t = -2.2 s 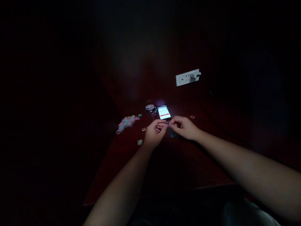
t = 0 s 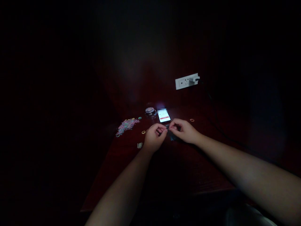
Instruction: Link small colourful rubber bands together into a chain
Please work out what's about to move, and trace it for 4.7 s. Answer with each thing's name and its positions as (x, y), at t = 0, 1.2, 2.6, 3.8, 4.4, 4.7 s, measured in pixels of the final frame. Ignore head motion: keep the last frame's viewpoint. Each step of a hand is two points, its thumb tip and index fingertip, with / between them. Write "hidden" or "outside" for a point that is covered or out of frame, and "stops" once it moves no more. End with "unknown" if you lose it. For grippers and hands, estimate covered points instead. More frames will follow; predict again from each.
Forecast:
left hand: (166, 131)/(166, 130) (167, 131)/(166, 131) (157, 127)/(158, 128) (133, 145)/(135, 144) (135, 144)/(136, 141) (130, 140)/(132, 138)

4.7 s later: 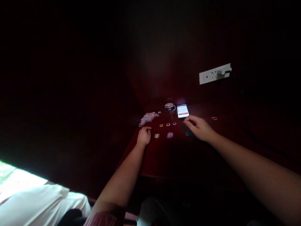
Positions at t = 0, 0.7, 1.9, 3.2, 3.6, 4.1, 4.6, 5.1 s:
left hand: (150, 130)/(151, 129) (155, 124)/(153, 122) (185, 122)/(187, 121) (181, 125)/(181, 123) (182, 126)/(182, 125) stops

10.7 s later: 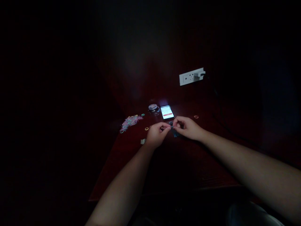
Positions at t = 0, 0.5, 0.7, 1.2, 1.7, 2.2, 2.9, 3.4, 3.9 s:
small blue rubber band link: (172, 127) (173, 127) (173, 127) (172, 126) (174, 130) (174, 132) (175, 133) stops
left hand: (170, 128)/(171, 127) (172, 129)/(172, 128) (172, 129)/(172, 128) (171, 128)/(171, 127) (174, 133)/(173, 132) (173, 134)/(174, 134) (171, 132)/(173, 132) (166, 127)/(168, 126) (172, 134)/(174, 135)

